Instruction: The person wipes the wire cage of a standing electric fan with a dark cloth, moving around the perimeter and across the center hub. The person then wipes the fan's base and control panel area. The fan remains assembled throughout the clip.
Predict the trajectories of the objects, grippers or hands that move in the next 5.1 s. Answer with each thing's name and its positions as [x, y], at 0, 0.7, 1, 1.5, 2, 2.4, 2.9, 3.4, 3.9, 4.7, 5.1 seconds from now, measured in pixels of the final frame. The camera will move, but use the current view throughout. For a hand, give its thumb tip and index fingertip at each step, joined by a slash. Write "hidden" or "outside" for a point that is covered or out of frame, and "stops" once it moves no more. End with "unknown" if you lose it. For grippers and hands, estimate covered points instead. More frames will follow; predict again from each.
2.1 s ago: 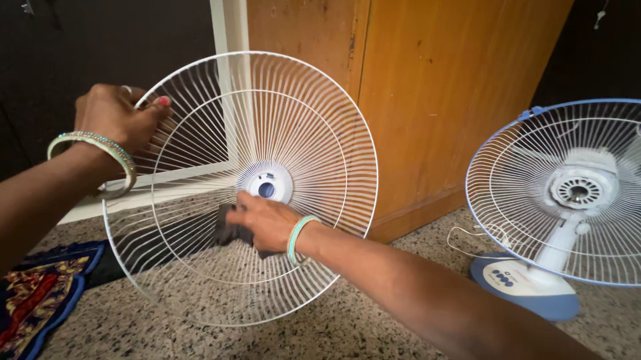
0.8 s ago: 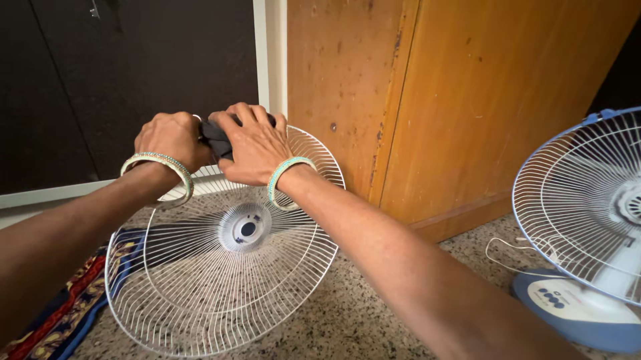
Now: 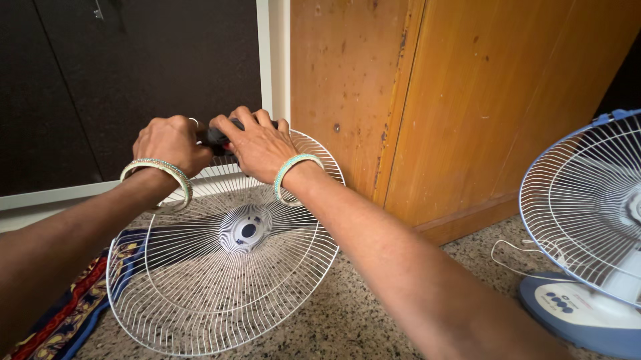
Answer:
white wire fan grille with blue center cap: [244, 231] [256, 232] [258, 223] [251, 219] [300, 219] [322, 215] [345, 208] [333, 219] [308, 209] [287, 201] [289, 204]
dark gray cloth: [217, 137] [265, 144] [268, 134] [304, 129] [324, 110] [343, 99] [364, 104] [355, 105] [351, 106] [362, 115] [291, 89]
left hand: [203, 151]/[201, 133] [231, 146]/[227, 139] [225, 140]/[219, 134] [209, 129]/[200, 126] [260, 119]/[240, 112] [289, 7]/[291, 21] [353, 124]/[338, 92] [319, 101]/[325, 99] [279, 106]/[292, 98] [277, 89]/[281, 84] [263, 92]/[268, 86]
right hand: [230, 148]/[214, 127] [297, 152]/[272, 124] [306, 148]/[277, 114] [329, 144]/[319, 117] [327, 122]/[339, 89] [359, 112]/[364, 80] [393, 114]/[383, 86] [386, 108]/[377, 81] [362, 111]/[368, 80] [377, 124]/[384, 94] [312, 95]/[305, 70]

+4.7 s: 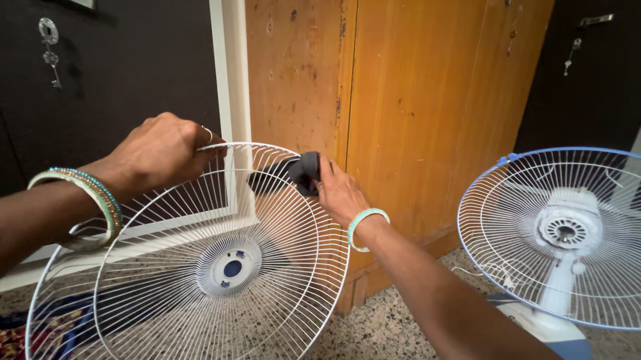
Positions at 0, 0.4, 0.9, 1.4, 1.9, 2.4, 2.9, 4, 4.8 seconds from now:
white wire fan grille with blue center cap: [228, 268] [230, 271] [221, 264] [232, 291] [235, 282] [235, 282] [211, 294] [238, 276] [266, 264]
dark gray cloth: [301, 174] [228, 157] [292, 171] [231, 170] [288, 173] [236, 168] [267, 192] [270, 158] [247, 178]
left hand: [214, 158]/[219, 153] [199, 161]/[206, 155] [186, 159]/[184, 145] [198, 174]/[210, 158] [205, 169]/[204, 166] [200, 174]/[199, 173] [194, 186]/[197, 180] [175, 180]/[162, 190] [169, 183]/[171, 191]
right hand: [317, 182]/[320, 155] [250, 161]/[242, 140] [314, 177]/[311, 157] [261, 169]/[241, 148] [311, 178]/[303, 154] [261, 183]/[244, 151] [287, 210]/[283, 170] [300, 167]/[297, 149] [212, 234]/[211, 214]

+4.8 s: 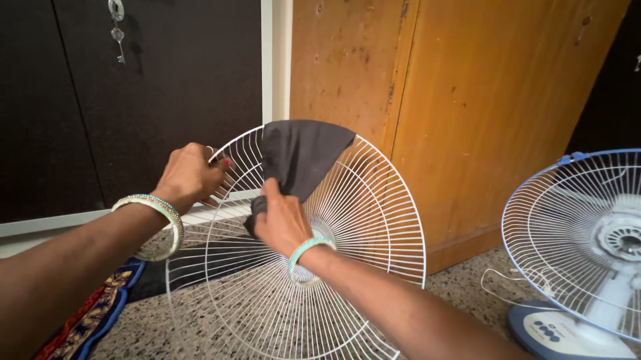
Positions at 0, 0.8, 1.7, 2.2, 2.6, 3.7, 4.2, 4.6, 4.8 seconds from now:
white wire fan grille with blue center cap: [312, 245] [318, 240] [321, 211] [304, 220] [304, 212] [303, 191] [306, 196] [271, 245] [260, 254]
dark gray cloth: [298, 160] [302, 161] [275, 249] [316, 222] [275, 183] [285, 242] [250, 250] [287, 241] [279, 248]
left hand: [228, 161]/[228, 168] [234, 165]/[234, 168] [237, 131]/[228, 137] [245, 134]/[237, 139] [237, 129]/[225, 137] [210, 131]/[204, 132] [217, 139]/[216, 136] [232, 158]/[225, 154] [234, 167]/[227, 161]
right hand: [264, 212]/[264, 193] [257, 236]/[253, 229] [228, 188]/[228, 176] [332, 160]/[342, 154] [281, 208]/[270, 176] [293, 259]/[298, 231] [245, 177]/[253, 179] [290, 171]/[276, 170] [280, 150]/[276, 157]

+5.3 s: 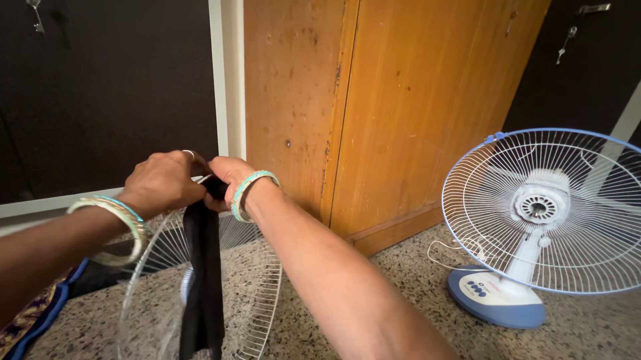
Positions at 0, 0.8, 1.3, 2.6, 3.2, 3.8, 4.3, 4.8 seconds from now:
white wire fan grille with blue center cap: [195, 283] [207, 281] [167, 295] [195, 277] stops
dark gray cloth: [204, 265] [233, 225] [206, 162] [185, 217] [183, 236] [177, 210] [169, 208] [209, 216]
left hand: [208, 194]/[205, 165] [189, 191]/[186, 178] [158, 184]/[159, 184] [150, 196]/[162, 184] [153, 174]/[142, 199] [144, 191]/[141, 200] [161, 184]/[148, 205] [176, 195]/[137, 208]
right hand: [201, 170]/[199, 173] [194, 183]/[220, 195] [198, 111]/[193, 100] [178, 220]/[189, 214] [159, 225]/[186, 230] [159, 202]/[172, 195] [162, 207]/[174, 200] [208, 220]/[228, 216]

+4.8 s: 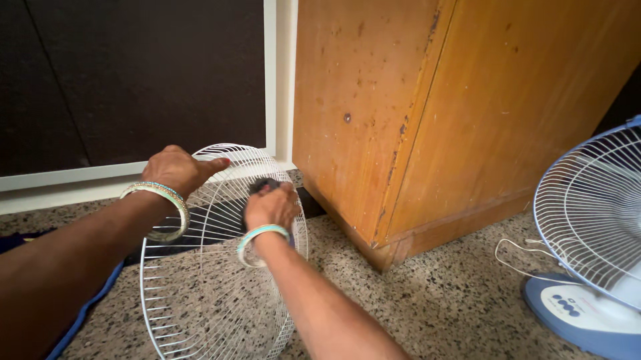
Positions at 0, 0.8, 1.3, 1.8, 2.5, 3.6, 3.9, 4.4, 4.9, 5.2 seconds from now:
white wire fan grille with blue center cap: [248, 250] [239, 254] [244, 253] [243, 253] [242, 258] [267, 267] [269, 270] [274, 268] [247, 265] [243, 268]
dark gray cloth: [261, 189] [275, 200] [225, 189] [292, 250] [246, 177] [244, 151] [267, 148] [230, 164] [183, 164] [222, 150]
left hand: [228, 164]/[188, 174] [212, 164]/[177, 192] [213, 158]/[174, 173] [211, 161]/[177, 181] [221, 166]/[172, 187] [199, 156]/[198, 184] [207, 157]/[206, 179] [212, 159]/[207, 184] [166, 164]/[160, 195] [172, 163]/[158, 207]
right hand: [261, 194]/[281, 190] [275, 204]/[287, 199] [227, 186]/[235, 178] [291, 254]/[303, 249] [255, 178]/[268, 167] [252, 136]/[261, 123] [297, 140]/[301, 132] [247, 141]/[249, 134] [192, 148]/[203, 132] [245, 154]/[248, 133]

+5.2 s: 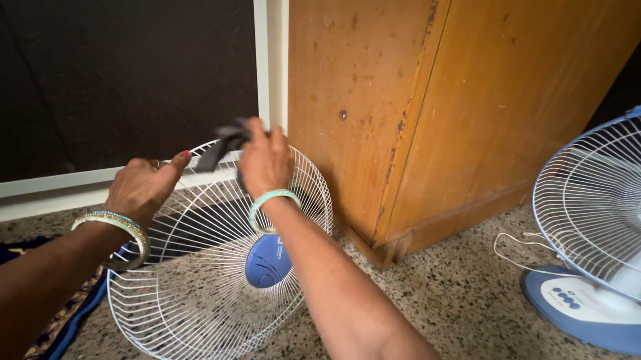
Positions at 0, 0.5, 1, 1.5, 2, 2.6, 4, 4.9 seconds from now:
white wire fan grille with blue center cap: [248, 255] [254, 254] [258, 257] [249, 260] [279, 266] [272, 264] [267, 255] [260, 253]
dark gray cloth: [228, 143] [226, 142] [220, 139] [257, 162] [251, 166] [248, 166] [245, 161] [207, 215]
left hand: [182, 155]/[168, 197] [192, 150]/[181, 185] [197, 151]/[185, 178] [188, 150]/[174, 179] [227, 152]/[224, 174] [221, 154]/[199, 183] [206, 153]/[193, 186] [189, 153]/[174, 173]
right hand: [250, 147]/[252, 127] [215, 151]/[227, 137] [201, 146]/[222, 128] [242, 135]/[260, 123] [229, 143]/[250, 142] [252, 125]/[270, 131] [220, 179]/[233, 164] [195, 246]/[203, 232]

